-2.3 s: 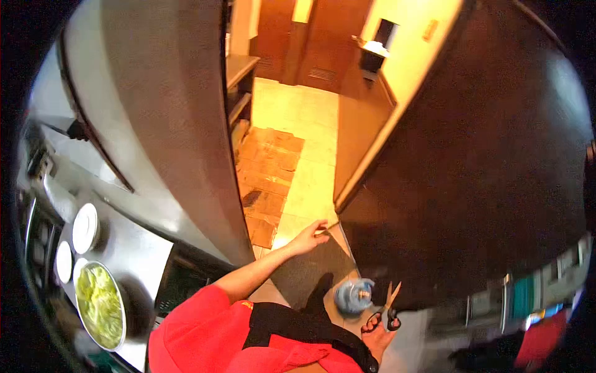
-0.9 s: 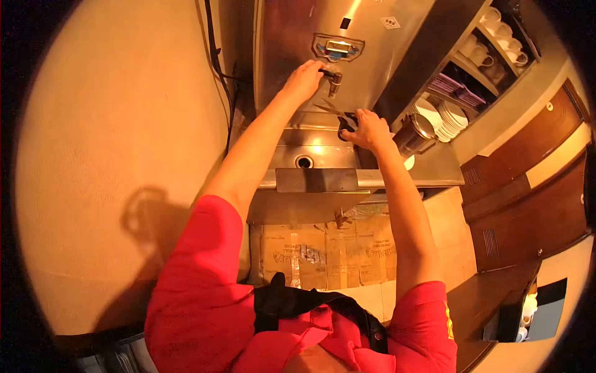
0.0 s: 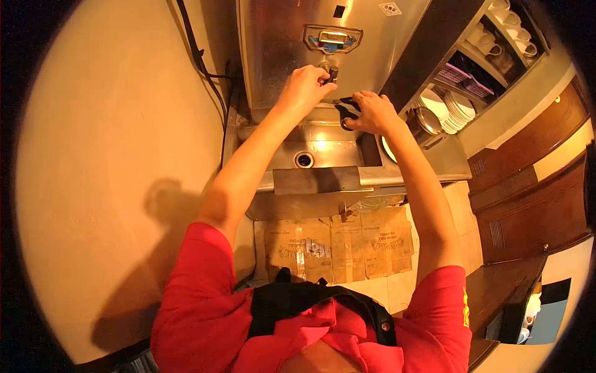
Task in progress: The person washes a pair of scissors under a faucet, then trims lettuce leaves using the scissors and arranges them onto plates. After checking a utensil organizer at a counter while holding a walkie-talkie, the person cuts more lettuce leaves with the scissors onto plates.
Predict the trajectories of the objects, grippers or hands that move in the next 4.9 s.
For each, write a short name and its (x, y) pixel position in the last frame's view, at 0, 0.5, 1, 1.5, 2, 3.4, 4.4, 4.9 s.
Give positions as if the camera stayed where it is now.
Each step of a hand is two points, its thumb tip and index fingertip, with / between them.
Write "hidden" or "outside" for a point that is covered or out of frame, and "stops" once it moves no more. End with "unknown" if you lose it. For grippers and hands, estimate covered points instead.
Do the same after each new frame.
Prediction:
black-handled scissors: (342, 106) (325, 122) (333, 122) (331, 189) hidden (74, 172) (75, 147) (70, 168)
faucet lever handle: (329, 79) (325, 77) (321, 68) (314, 96) (306, 130) hidden hidden hidden
left hand: (334, 86)/(325, 77) (322, 82)/(318, 73) (309, 67)/(300, 57) (269, 307)/(265, 294) (210, 367)/(207, 364) (74, 205)/(76, 201) (82, 55)/(86, 42) (100, 76)/(109, 66)
right hand: (348, 122)/(356, 101) (345, 121)/(324, 128) (352, 125)/(330, 129) (332, 208)/(345, 192) (339, 267)/(336, 268) (72, 179)/(77, 173) (73, 148)/(80, 148) (73, 164)/(78, 165)

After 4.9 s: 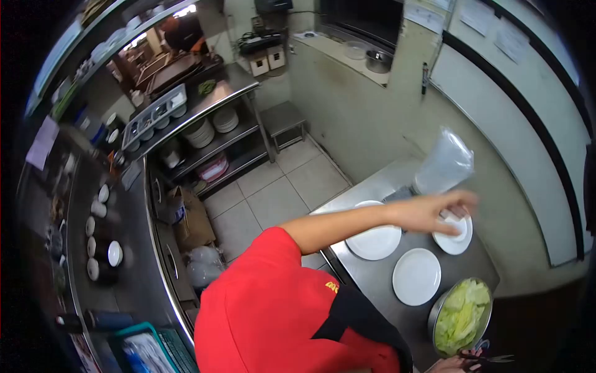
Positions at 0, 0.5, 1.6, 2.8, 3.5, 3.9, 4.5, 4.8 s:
black-handled scissors: (482, 359) (488, 319) (462, 358) (459, 368) (488, 323) (490, 324) (448, 344) (446, 347)
lettuce leaf: hidden hidden (483, 293) (482, 300) (479, 314) (476, 310) (487, 313) (489, 318)
left hand: (457, 235)/(473, 200) (384, 271)/(397, 260) (449, 303)/(463, 287) (470, 302)/(476, 284) (468, 306)/(478, 298) (473, 299)/(472, 298) (483, 303)/(481, 302) (485, 309)/(483, 306)
right hand: (480, 355)/(482, 344) (478, 317)/(476, 309) (458, 358)/(457, 356) (449, 371)/(450, 366) (473, 326)/(479, 327) (481, 327)/(481, 326) (438, 353)/(433, 347) (438, 356)/(432, 350)

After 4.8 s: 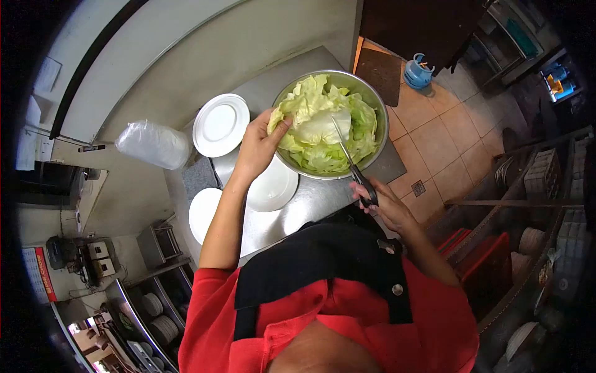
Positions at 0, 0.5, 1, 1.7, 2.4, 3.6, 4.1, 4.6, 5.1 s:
black-handled scissors: (353, 167) (353, 162) (343, 157) (331, 154) (348, 150) (357, 160) (353, 140) (331, 144) (392, 124)
lettuce leaf: (308, 111) (312, 112) (301, 123) (291, 130) (266, 165) (305, 138) (242, 175) (248, 186) (252, 178)
left hand: (290, 118)/(292, 116) (300, 113)/(304, 112) (288, 128)/(295, 128) (278, 137)/(288, 133) (255, 195)/(263, 154) (279, 143)/(294, 129) (225, 204)/(237, 168) (260, 196)/(246, 167) (247, 175)/(241, 159)
right hand: (358, 186)/(352, 185) (362, 182)/(351, 187) (364, 163)/(340, 182) (353, 158)/(329, 179) (367, 162)/(342, 171) (374, 174)/(358, 178) (371, 157)/(350, 158) (345, 163)/(331, 163) (402, 145)/(382, 139)

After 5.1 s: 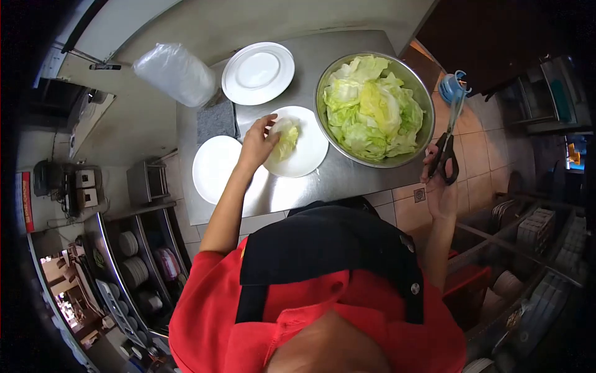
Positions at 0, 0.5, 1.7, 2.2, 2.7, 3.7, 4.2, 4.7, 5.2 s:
black-handled scissors: (448, 136) (436, 139) (433, 111) (438, 114) (450, 126) (372, 151) (376, 137) (382, 142) (374, 141)
lettuce leaf: (284, 139) (284, 152) (296, 148) stops
lettuce leaf: (363, 70) (363, 70) (372, 70) (366, 69) (351, 73) (360, 49) (357, 67) (348, 71) (341, 75)
left hand: (277, 134)/(275, 115) (286, 143)/(280, 136) (367, 90)/(354, 71) (355, 86)/(341, 74) (347, 90)/(340, 76) (372, 67)/(365, 65) (368, 79)/(362, 80) (357, 78)/(353, 78) (350, 81)/(346, 79)
right hand: (452, 160)/(433, 146) (439, 163)/(419, 148) (421, 128)/(423, 123) (427, 131)/(427, 125) (437, 145)/(436, 136) (389, 169)/(350, 173) (387, 151)/(356, 156) (389, 160)/(367, 161) (388, 157)/(359, 166)

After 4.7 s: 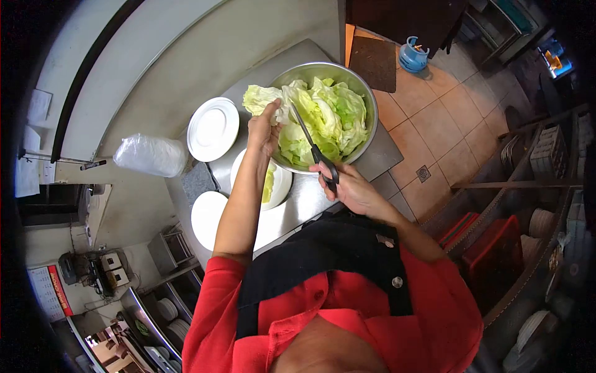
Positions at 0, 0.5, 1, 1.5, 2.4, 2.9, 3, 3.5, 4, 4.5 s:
black-handled scissors: (314, 149) (305, 152) (300, 145) (301, 139) (306, 148) (278, 130) (274, 127) (298, 116) (310, 159) (342, 155)
lettuce leaf: (264, 101) (255, 109) (256, 110) (257, 112) (253, 125) (247, 124) (248, 126) (244, 134) (258, 120) (249, 129)
left hand: (278, 101)/(278, 102) (268, 109)/(268, 108) (269, 112)/(269, 110) (270, 113)/(271, 112) (257, 126)/(256, 128) (244, 118)/(246, 119) (245, 121)/(248, 122) (243, 126)/(248, 126) (247, 112)/(258, 109) (243, 123)/(254, 119)
right hand: (325, 163)/(311, 171) (320, 161)/(304, 179) (316, 153)/(303, 170) (313, 151)/(304, 164) (326, 147)/(306, 172) (291, 127)/(288, 154) (286, 125)/(286, 150) (310, 118)/(294, 137) (328, 175)/(307, 181) (350, 171)/(339, 173)

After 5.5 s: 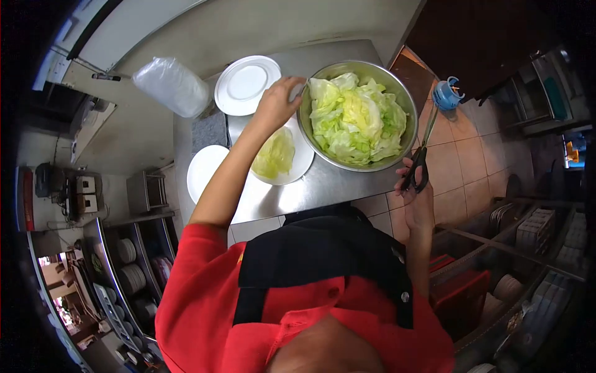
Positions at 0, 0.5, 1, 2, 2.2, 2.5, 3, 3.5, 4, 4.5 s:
black-handled scissors: (422, 150) (424, 149) (407, 137) (414, 148) (404, 149) (404, 154) (358, 176) (366, 174) (361, 163) (364, 165)
lettuce leaf: (324, 96) (329, 96) (343, 105) (337, 124) (341, 125) (337, 125) (338, 129) (338, 99) (342, 108) (341, 113)
left hand: (301, 99)/(303, 79) (316, 92)/(315, 76) (342, 89)/(342, 81) (334, 104)/(334, 103) (347, 129)/(347, 101) (337, 104)/(336, 99) (323, 136)/(339, 112) (330, 122)/(327, 85) (330, 129)/(338, 92) (336, 124)/(340, 88)
right hand: (421, 168)/(406, 160) (417, 167)/(409, 158) (399, 160)/(393, 149) (412, 167)/(399, 158) (403, 168)/(389, 160) (407, 175)/(386, 167) (368, 192)/(348, 197) (366, 196)/(352, 191) (366, 184)/(352, 181) (375, 184)/(350, 186)

